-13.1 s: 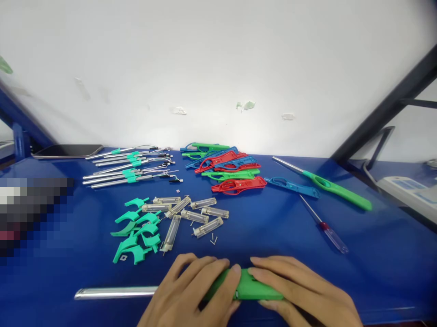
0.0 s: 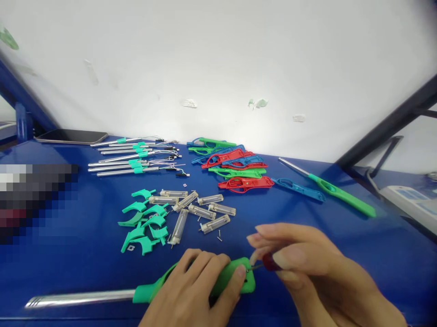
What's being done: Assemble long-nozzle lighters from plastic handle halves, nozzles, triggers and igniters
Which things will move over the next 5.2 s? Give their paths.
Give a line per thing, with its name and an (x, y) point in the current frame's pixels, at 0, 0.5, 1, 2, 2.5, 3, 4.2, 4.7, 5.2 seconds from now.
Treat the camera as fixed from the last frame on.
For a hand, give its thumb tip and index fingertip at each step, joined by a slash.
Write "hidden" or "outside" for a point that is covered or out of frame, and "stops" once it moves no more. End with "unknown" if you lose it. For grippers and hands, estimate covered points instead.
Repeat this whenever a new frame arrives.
green long-nozzle lighter: (154, 291) (155, 290) (154, 291) (139, 286) (132, 287) (128, 290) (148, 291) (152, 286) (151, 287)
screwdriver with clear and red handle: hidden (287, 266) (283, 263) (254, 215) (290, 219) (271, 276) (341, 271) (298, 270) (298, 272)
left hand: (231, 280)/(242, 281) (230, 284)/(243, 278) (227, 281)/(243, 278) (223, 280)/(230, 254) (224, 277)/(222, 256) (220, 277)/(217, 271) (220, 275)/(236, 276) (225, 281)/(237, 284) (226, 279)/(237, 280)

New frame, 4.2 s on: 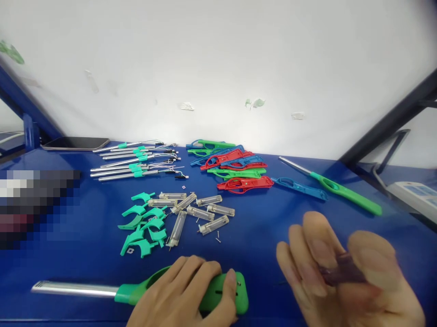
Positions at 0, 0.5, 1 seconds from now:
screwdriver with clear and red handle: (331, 272) (287, 272) (288, 273)
right hand: (351, 267)/(352, 282) (302, 276)/(294, 282) (306, 282)/(304, 287)

